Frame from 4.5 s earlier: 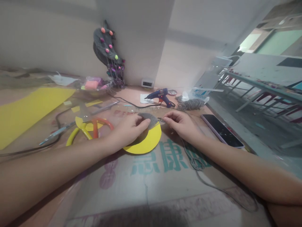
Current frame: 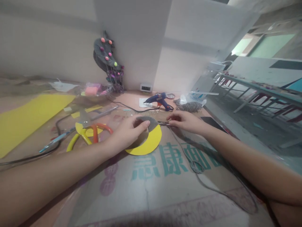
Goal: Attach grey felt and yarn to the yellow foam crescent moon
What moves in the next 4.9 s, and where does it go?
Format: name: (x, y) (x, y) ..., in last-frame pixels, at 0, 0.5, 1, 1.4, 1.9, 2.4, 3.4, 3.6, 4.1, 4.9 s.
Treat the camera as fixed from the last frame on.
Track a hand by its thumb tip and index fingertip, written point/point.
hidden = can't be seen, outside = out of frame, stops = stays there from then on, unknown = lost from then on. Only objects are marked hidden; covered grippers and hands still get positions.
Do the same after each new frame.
yellow foam crescent moon partly wrapped in grey yarn: (153, 138) (154, 136) (158, 126) (156, 132) (154, 138) (154, 139) (154, 143) (154, 143) (155, 145) (155, 141)
left hand: (150, 121)/(150, 123) (150, 120)/(150, 122) (152, 121)/(148, 128) (152, 122)/(147, 129) (153, 124)/(148, 133) (154, 126)/(152, 132) (153, 128)/(149, 135) (154, 129)/(151, 136) (154, 130)/(156, 133) (155, 127)/(154, 132)
right hand: (168, 122)/(167, 121) (159, 135)/(162, 139) (166, 126)/(169, 129) (160, 136)/(166, 140) (160, 136)/(165, 141) (161, 130)/(159, 120) (161, 129)/(163, 131) (161, 129)/(164, 131) (161, 128)/(164, 130) (162, 127)/(162, 129)

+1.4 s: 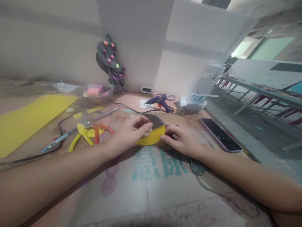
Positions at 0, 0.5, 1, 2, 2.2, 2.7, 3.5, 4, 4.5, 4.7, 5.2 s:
yellow foam crescent moon partly wrapped in grey yarn: (156, 133) (155, 139) (154, 141) (154, 144) (154, 144) (156, 146) (156, 142) (157, 140) (156, 136) (158, 127) (162, 123)
left hand: (153, 123)/(148, 130) (154, 125)/(148, 134) (154, 127)/(153, 133) (154, 129)/(150, 136) (154, 130)/(152, 137) (155, 131)/(156, 134) (155, 128)/(154, 133) (154, 127)/(154, 133) (154, 125)/(151, 125) (155, 130)/(149, 128) (148, 120)/(140, 129)
right hand: (161, 137)/(167, 141) (160, 137)/(165, 143) (162, 132)/(159, 122) (161, 130)/(164, 132) (161, 130)/(164, 132) (162, 129)/(165, 131) (162, 128)/(162, 131) (163, 128)/(160, 129) (160, 140)/(165, 141) (168, 134)/(170, 135) (164, 138)/(164, 137)

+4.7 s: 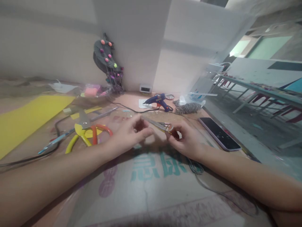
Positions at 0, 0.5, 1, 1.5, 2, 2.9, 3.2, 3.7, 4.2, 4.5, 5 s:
yellow foam crescent moon partly wrapped in grey yarn: (157, 127) (161, 122) (161, 118) (162, 121) (165, 124) (159, 124) (153, 119) (155, 115) (155, 118) stops
blue hot glue gun: (158, 100) (158, 100) (158, 100) (158, 100) (158, 100) (177, 95) (192, 105) (182, 125) (174, 130) stops
left hand: (154, 130)/(147, 128) (147, 120)/(139, 129) (146, 120)/(142, 127) (147, 120)/(143, 128) (148, 122)/(147, 129) (148, 122)/(144, 128) (143, 116)/(139, 123) (144, 116)/(141, 122) (145, 118)/(143, 121) stops
right hand: (167, 134)/(169, 135) (163, 138)/(163, 137) (167, 126)/(167, 129) (172, 114)/(171, 115) (167, 104)/(168, 100) (169, 103)/(171, 106) (179, 113)/(178, 113) (173, 131)/(173, 132) (167, 136)/(169, 134) (166, 136)/(168, 135) unknown

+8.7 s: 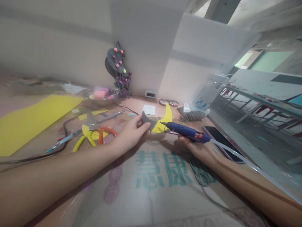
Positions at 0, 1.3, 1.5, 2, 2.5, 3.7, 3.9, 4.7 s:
yellow foam crescent moon partly wrapped in grey yarn: (162, 124) (162, 126) (164, 126) (167, 127) (163, 125) (163, 133) (164, 137) (168, 137)
blue hot glue gun: hidden (188, 126) (196, 116) (171, 102) (164, 105) stops
left hand: (151, 124)/(150, 126) (152, 125)/(150, 127) (152, 125)/(151, 127) (154, 126)/(151, 129) (153, 125)/(151, 125) (159, 143)/(158, 136) (161, 143)/(158, 138) (160, 145)/(159, 142)

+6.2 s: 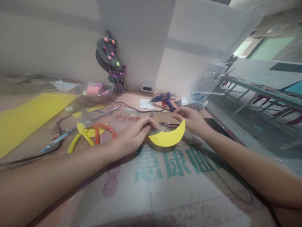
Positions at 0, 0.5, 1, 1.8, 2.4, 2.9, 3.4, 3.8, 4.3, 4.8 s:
yellow foam crescent moon partly wrapped in grey yarn: (167, 139) (168, 139) (168, 140) (171, 132) (172, 127) (170, 124) (168, 125) stops
grey yarn strand: (210, 163) (213, 169) (213, 171) (215, 171) (216, 172) (217, 173) (220, 176) stops
left hand: (150, 125)/(154, 128) (151, 127)/(155, 130) (150, 127)/(155, 130) (159, 139)/(161, 126) (159, 136)/(159, 134) (156, 130)/(155, 119) (159, 138)/(158, 134) (159, 137)/(157, 139) (158, 135)/(156, 140) (156, 128)/(157, 129)
right hand: (172, 115)/(174, 117) (166, 123)/(161, 122) (162, 132)/(162, 132) (165, 123)/(166, 126) (171, 121)/(168, 118) (163, 128)/(169, 137) (166, 125)/(168, 135) (164, 130)/(164, 137) stops

